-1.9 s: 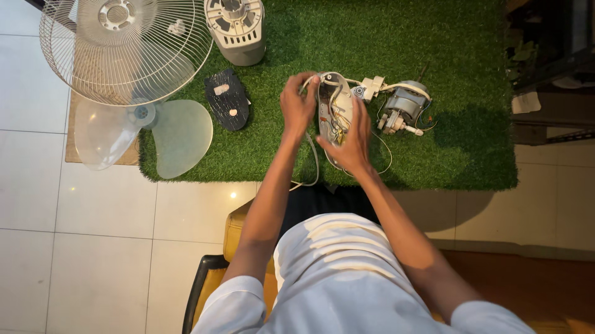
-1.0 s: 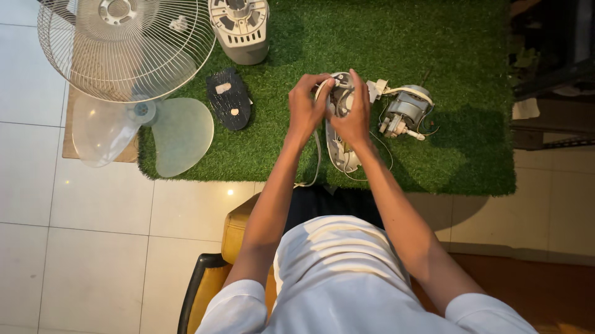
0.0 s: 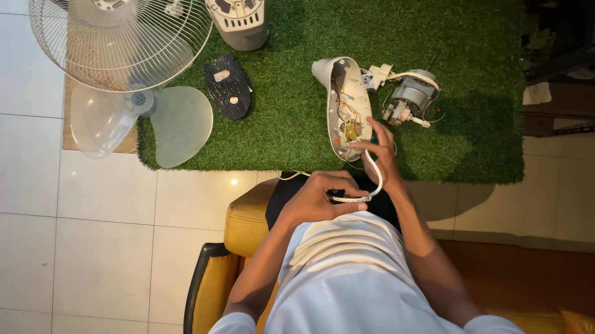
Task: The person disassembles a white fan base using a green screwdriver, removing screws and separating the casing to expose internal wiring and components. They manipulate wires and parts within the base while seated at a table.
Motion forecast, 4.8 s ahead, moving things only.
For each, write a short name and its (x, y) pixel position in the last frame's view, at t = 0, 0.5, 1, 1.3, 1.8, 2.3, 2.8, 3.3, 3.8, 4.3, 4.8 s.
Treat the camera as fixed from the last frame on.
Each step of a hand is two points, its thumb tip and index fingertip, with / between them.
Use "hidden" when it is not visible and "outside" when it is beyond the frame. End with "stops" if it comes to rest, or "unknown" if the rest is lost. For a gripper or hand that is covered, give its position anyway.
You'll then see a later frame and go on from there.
white power cord: (363, 199) (354, 187) (287, 128) (339, 130) (393, 152) (380, 170) (366, 168) stops
green-handled screwdriver: hidden hidden (378, 145) (378, 145) (378, 145) (380, 134) (386, 131) (385, 144) (400, 167) (389, 158) (386, 157)
left hand: (362, 208)/(364, 197) (341, 191)/(346, 184) (277, 131)/(278, 133) (330, 150)/(327, 135) (376, 186)/(384, 179) (362, 152)/(356, 150) (345, 144)/(343, 138) (341, 144)/(339, 134) (341, 145)/(344, 133) stops
right hand: (362, 153)/(351, 147) (362, 159)/(364, 145) (369, 153)/(377, 137) (369, 151)/(377, 141) (374, 144)/(374, 137) (370, 144)/(379, 136) (386, 143)/(387, 146) (396, 151)/(383, 144) (425, 171)/(411, 173) (408, 169)/(398, 166) (402, 169)/(395, 166)

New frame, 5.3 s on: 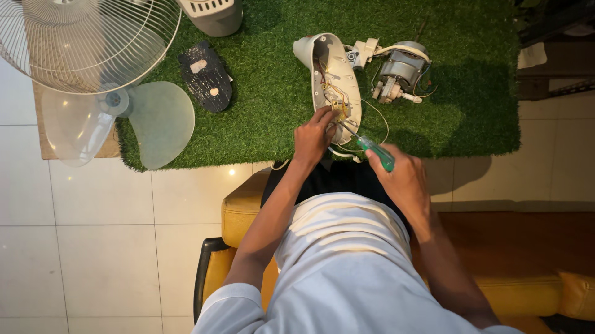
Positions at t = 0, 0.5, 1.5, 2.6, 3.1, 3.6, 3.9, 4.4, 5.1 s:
left hand: (335, 127)/(337, 113) (335, 127)/(338, 114) (336, 129)/(337, 117) (341, 143)/(338, 127) (345, 139)/(337, 122) stops
right hand: (372, 155)/(378, 149) (379, 159)/(383, 141) (367, 164)/(362, 145) (375, 148)/(377, 139) (375, 149)/(381, 140) (358, 159)/(366, 136) (365, 150)/(368, 138) (364, 153)/(368, 145) (371, 150)/(373, 138)

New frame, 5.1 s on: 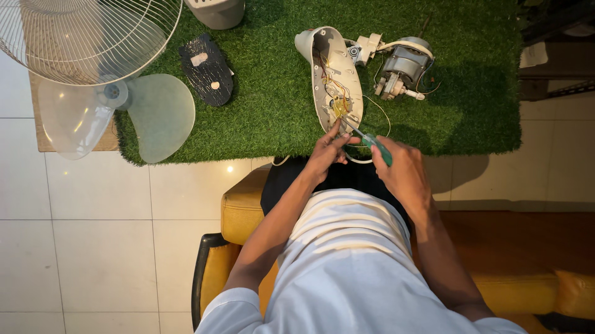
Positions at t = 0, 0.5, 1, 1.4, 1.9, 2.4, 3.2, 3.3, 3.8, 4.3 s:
green-handled screwdriver: (368, 140) (364, 143) (373, 145) (365, 146) (365, 141) (364, 142) (371, 156) (371, 155) (358, 152) (351, 148)
left hand: (347, 136)/(338, 119) (346, 137)/(339, 119) (346, 138)/(339, 120) (345, 138)/(339, 120) (345, 137)/(338, 119) (343, 136)/(340, 120) (334, 127)/(337, 127) (330, 128)/(334, 127) (294, 128)/(300, 126) (210, 91)/(216, 90)
right hand: (373, 148)/(375, 137) (363, 151)/(371, 135) (386, 169)/(374, 165) (367, 164)/(368, 146) (374, 163)/(364, 151) (363, 153)/(369, 140) (380, 177)/(375, 159) (381, 176)/(376, 160) (371, 171)/(362, 158) (364, 166)/(357, 155)

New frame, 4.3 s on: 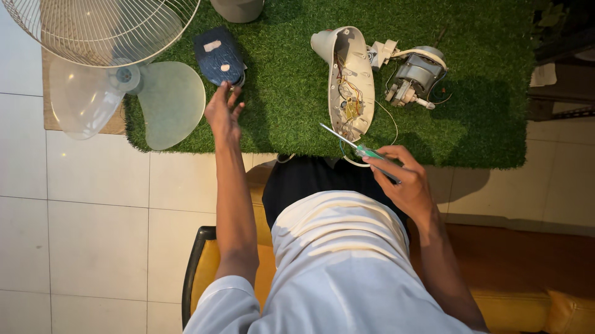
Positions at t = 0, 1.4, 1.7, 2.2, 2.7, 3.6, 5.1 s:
green-handled screwdriver: (363, 151) (364, 148) (379, 134) (384, 135) (383, 134) (381, 122) (382, 122)
black oval cover plate: (219, 57) (240, 46) stops
left hand: (225, 85)/(230, 84) (245, 91)/(238, 87) (307, 104)/(305, 100) (352, 105)/(352, 91) (351, 106)/(350, 96) (357, 110)/(349, 96) (356, 114)/(351, 93)
right hand: (374, 170)/(368, 158) (373, 166)/(368, 152) (383, 152)/(391, 134) (387, 149)/(395, 136) (387, 147)/(396, 136) (383, 135)/(388, 122) (380, 136)/(386, 115)

